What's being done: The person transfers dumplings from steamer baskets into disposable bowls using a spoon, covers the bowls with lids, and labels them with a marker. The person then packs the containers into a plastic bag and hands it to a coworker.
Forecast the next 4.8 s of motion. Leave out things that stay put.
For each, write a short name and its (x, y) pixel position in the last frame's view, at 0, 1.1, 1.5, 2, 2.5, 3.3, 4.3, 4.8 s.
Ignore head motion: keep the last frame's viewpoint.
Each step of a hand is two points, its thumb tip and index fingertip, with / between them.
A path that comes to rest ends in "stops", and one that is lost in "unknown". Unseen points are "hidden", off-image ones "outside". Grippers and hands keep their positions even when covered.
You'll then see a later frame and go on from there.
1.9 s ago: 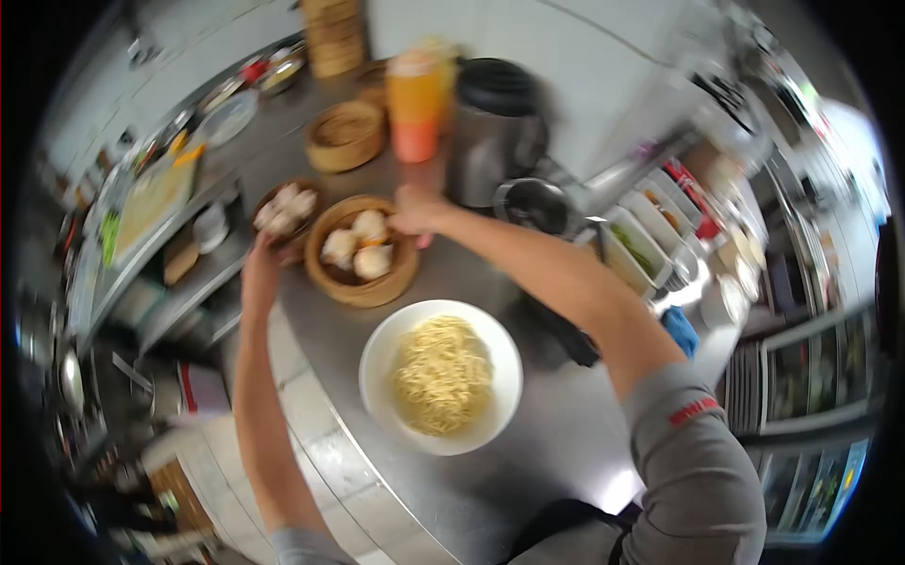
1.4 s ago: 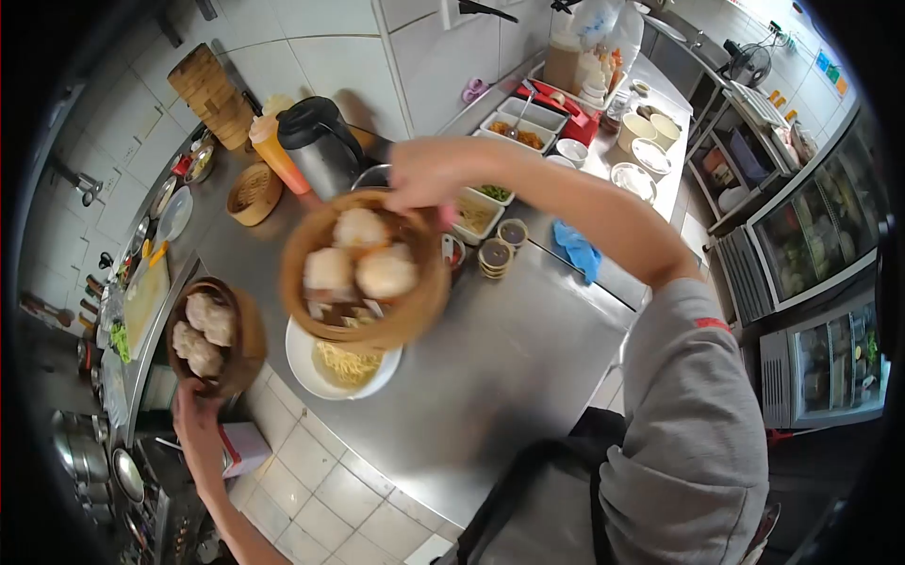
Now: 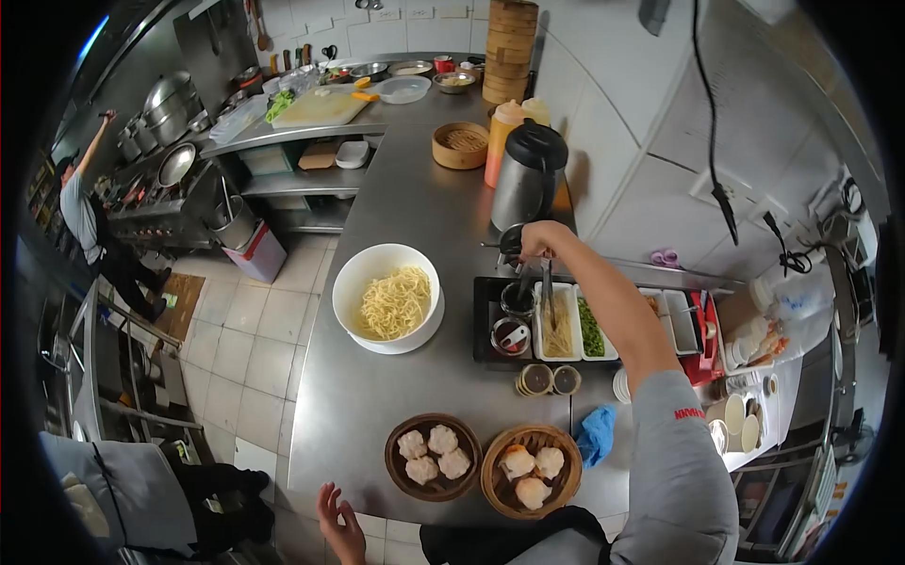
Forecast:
long-handled metal utensil: hidden (528, 251) (546, 238) (536, 245) (558, 237) stops
left hand: (343, 505)/(322, 485) (321, 468)/(309, 455) (306, 470)/(294, 458) (301, 470)/(290, 455) (293, 471)/(286, 456) (540, 513)/(550, 502) (613, 438)/(598, 436) (601, 437)/(600, 434)
right hand: (523, 265)/(533, 261) (541, 241)/(540, 242) (565, 222)/(560, 217) (558, 223)/(558, 223) (680, 255)/(685, 256) (696, 335)/(694, 330) (715, 350)/(714, 348) (700, 360)/(704, 360)

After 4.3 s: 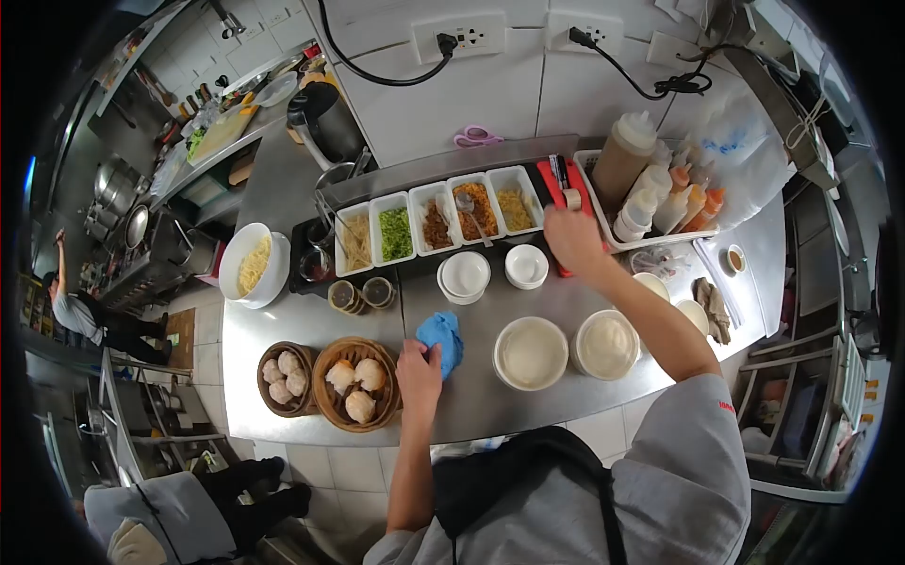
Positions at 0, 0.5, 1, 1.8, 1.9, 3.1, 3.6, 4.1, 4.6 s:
metal spoon: hidden hidden (473, 337) (489, 393) (480, 372) (468, 397) (722, 311) (662, 410) (531, 322)
blue cloth: (441, 340) (438, 336) (452, 346) (441, 346) (452, 351) (440, 310) stops
disposable paper bowl: (649, 290) (649, 290) (649, 290) (649, 290) (649, 290) (649, 290) (645, 300) (581, 212) (420, 396)
disposable paper bowl: (690, 318) (690, 318) (690, 318) (690, 318) (690, 318) (690, 318) (690, 318) (681, 253) (491, 415)
left hand: (438, 346)/(421, 345) (409, 344)/(417, 342) (426, 351)/(436, 337) (424, 340)/(426, 332) (437, 352)/(443, 343) (433, 401)/(440, 403) (643, 353)/(648, 342) (651, 259)/(649, 235) (461, 416)/(457, 396)
right hand: (557, 218)/(558, 216) (546, 235)/(554, 234) (496, 356)/(498, 354) (503, 421)/(510, 424) (490, 406)/(494, 410) (502, 410)/(507, 406) (719, 348)/(715, 347) (613, 420)/(604, 409) (539, 348)/(536, 337)

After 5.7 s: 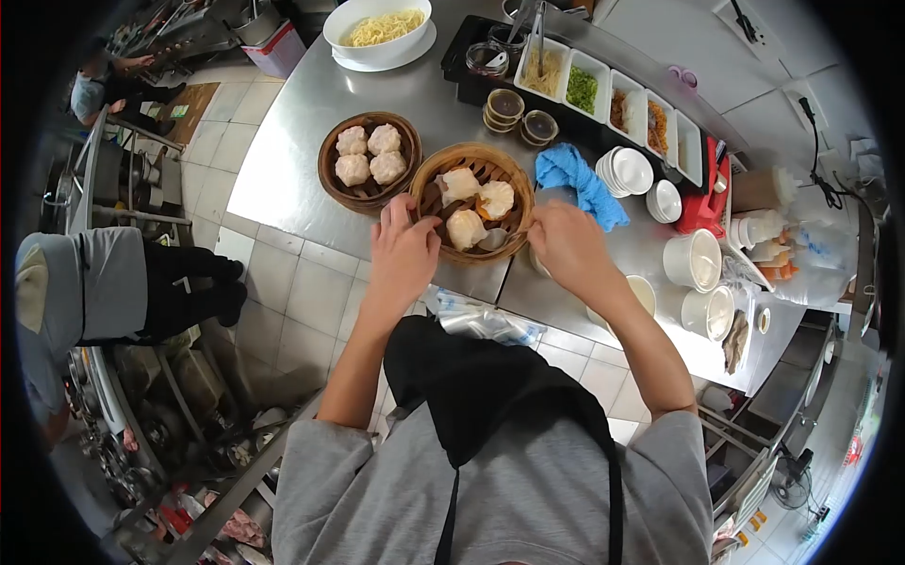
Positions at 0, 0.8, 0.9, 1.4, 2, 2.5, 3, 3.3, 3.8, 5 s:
metal spoon: (509, 234) (584, 229) (607, 240) (640, 245) (638, 241) (637, 243) (620, 252) (616, 239) (635, 241) (556, 236)
disposable paper bowl: (544, 254) (544, 254) (544, 254) (544, 254) (576, 241) (581, 242) (562, 243) (565, 234) (582, 235) (598, 230)
shrimp dumpling with carrot slice: (465, 229) (536, 224) (562, 249) (621, 249) (597, 247) (595, 248) (573, 239) (578, 237) (585, 228) (580, 229)
left hand: (430, 237)/(434, 223) (508, 225)/(515, 209) (548, 237)/(553, 225) (586, 251)/(599, 230) (595, 263)/(586, 255) (602, 266)/(583, 258) (575, 247)/(562, 242) (574, 244)/(558, 247) (584, 225)/(574, 225) (449, 204)/(439, 203)
right hand: (535, 228)/(539, 230) (625, 240)/(616, 237) (650, 252)/(643, 250) (667, 265)/(668, 257) (653, 257)/(656, 251) (651, 265)/(652, 255) (641, 275)/(641, 263) (629, 257)/(629, 247) (647, 265)/(650, 253) (595, 260)/(592, 252)

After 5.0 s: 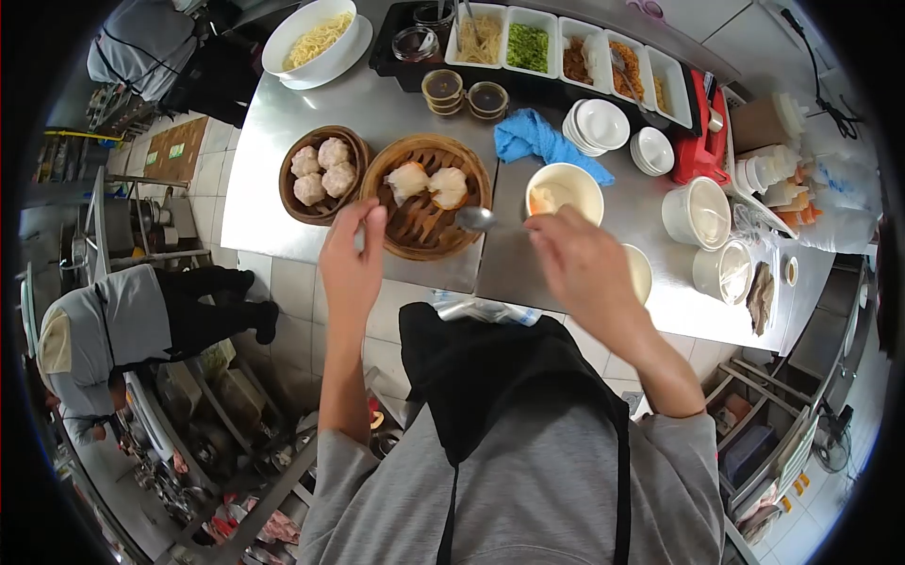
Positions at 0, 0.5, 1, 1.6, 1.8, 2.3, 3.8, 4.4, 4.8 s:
metal spoon: (492, 222) (456, 224) (466, 217) (453, 212) (446, 212) (466, 197) (452, 231) (442, 149) (441, 159)
shrimp dumpling with carrot slice: (447, 186) (447, 186) (447, 186) (447, 186) (447, 186) (451, 170) (568, 190) stops
left hand: (379, 211)/(373, 211) (413, 166)/(437, 149) (414, 164)/(444, 146) (415, 162)/(444, 143) (413, 163)/(443, 143) (410, 164)/(441, 141) (391, 147)/(397, 142) (399, 193)/(381, 177) (397, 194)/(383, 176)
right hand: (542, 241)/(539, 232) (480, 259)/(481, 252) (477, 262)/(480, 250) (468, 252)/(473, 244) (462, 253)/(466, 243) (476, 234)/(481, 215) (487, 248)/(488, 245) (475, 173)/(470, 161) (465, 156)/(462, 156)

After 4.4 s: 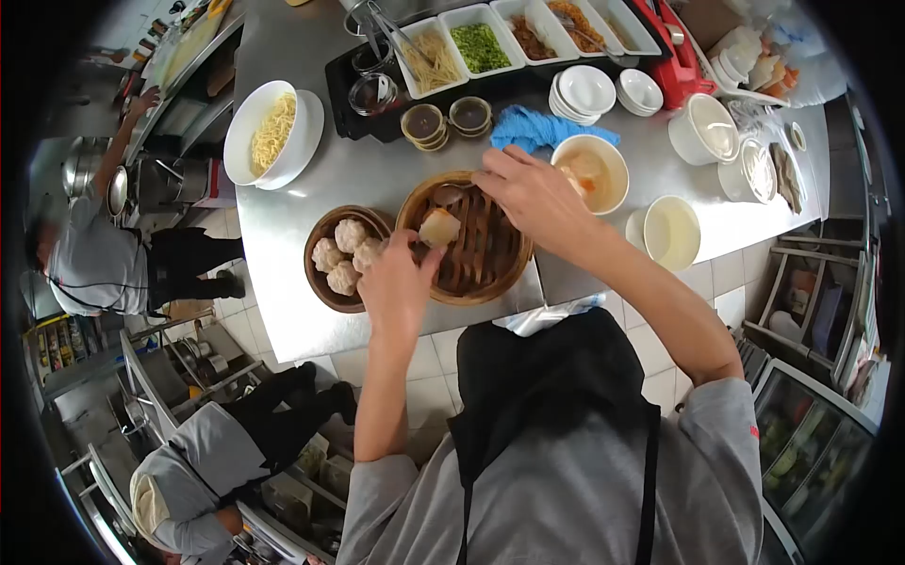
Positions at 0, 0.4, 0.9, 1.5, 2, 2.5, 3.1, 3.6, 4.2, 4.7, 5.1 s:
light bamboo steamer basket: (464, 237) (465, 238) (458, 238) (458, 238) (458, 238) (455, 261) (288, 24) (305, 24) stops
dark bamboo steamer basket: (349, 257) (349, 257) (349, 257) (349, 257) (349, 257) (349, 257) (349, 257) (349, 257) (436, 257) (473, 261) (478, 258)
metal spoon: (460, 189) (463, 199) (630, 170) (673, 215) (648, 200) (579, 168) (768, 167) (483, 199) (492, 282) (532, 274) (526, 276)
disposable paper bowl: (590, 174) (590, 174) (590, 174) (622, 162) (662, 141) stops
shrimp dumpling with carrot slice: (438, 227) (436, 226) (600, 176) (629, 168) (671, 150) stops
pork shumai dumpling: hidden hidden hidden hidden hidden hidden hidden (338, 276) (441, 279) (480, 283) (479, 282)
left hand: (437, 248)/(411, 240) (435, 249)/(411, 237) (586, 198)/(576, 181) (598, 165)/(591, 156) (351, 261)/(343, 264) (457, 346)/(437, 320) (286, 21)/(279, 19) (263, 229)/(267, 212) (401, 293)/(376, 268) (446, 301)/(415, 279) (449, 301)/(420, 276)
right hand: (502, 198)/(492, 189) (484, 185)/(480, 186) (660, 168)/(652, 163) (697, 236)/(695, 228) (677, 230)/(676, 225) (617, 195)/(610, 188) (771, 209)/(763, 209) (537, 201)/(536, 196) (527, 275)/(529, 274) (563, 273)/(561, 274) (555, 270)/(551, 270)

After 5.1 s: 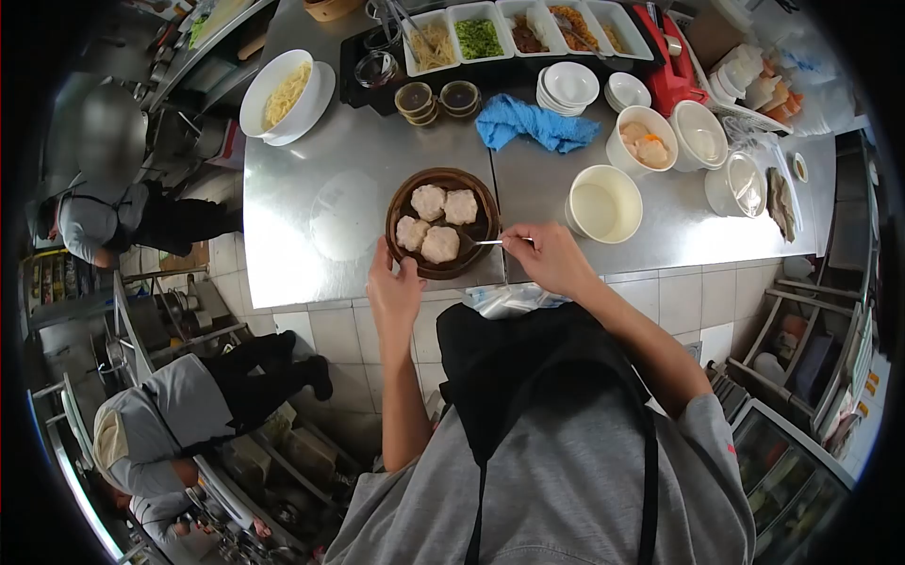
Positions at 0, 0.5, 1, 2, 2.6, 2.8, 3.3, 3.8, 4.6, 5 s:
dark bamboo steamer basket: (443, 223) (446, 230) (519, 192) (533, 146) (557, 145) (520, 142) (490, 172) (535, 137) (565, 128) (544, 139)
metal spoon: (484, 243) (489, 243) (582, 210) (594, 169) (632, 161) (652, 139) (534, 156) (590, 134) (660, 133) (623, 132)
pork shumai dumpling: (440, 244) (445, 244) (516, 212) (544, 173) (574, 173) (531, 177) (510, 201) (564, 169) (579, 168) (559, 174)
left hand: (409, 258)/(389, 234) (418, 260)/(392, 246) (490, 241)/(433, 206) (515, 194)/(443, 166) (534, 189)/(469, 157) (505, 192)/(438, 167) (467, 219)/(413, 196) (511, 177)/(446, 138) (557, 172)/(494, 137) (532, 186)/(468, 163)
right hand: (511, 241)/(509, 242) (518, 239)/(516, 241) (623, 208)/(609, 208) (630, 164)/(615, 170) (678, 159)/(669, 164) (703, 148)/(696, 149) (609, 160)/(583, 141) (649, 154)/(638, 140) (719, 165)/(710, 135) (666, 149)/(662, 137)

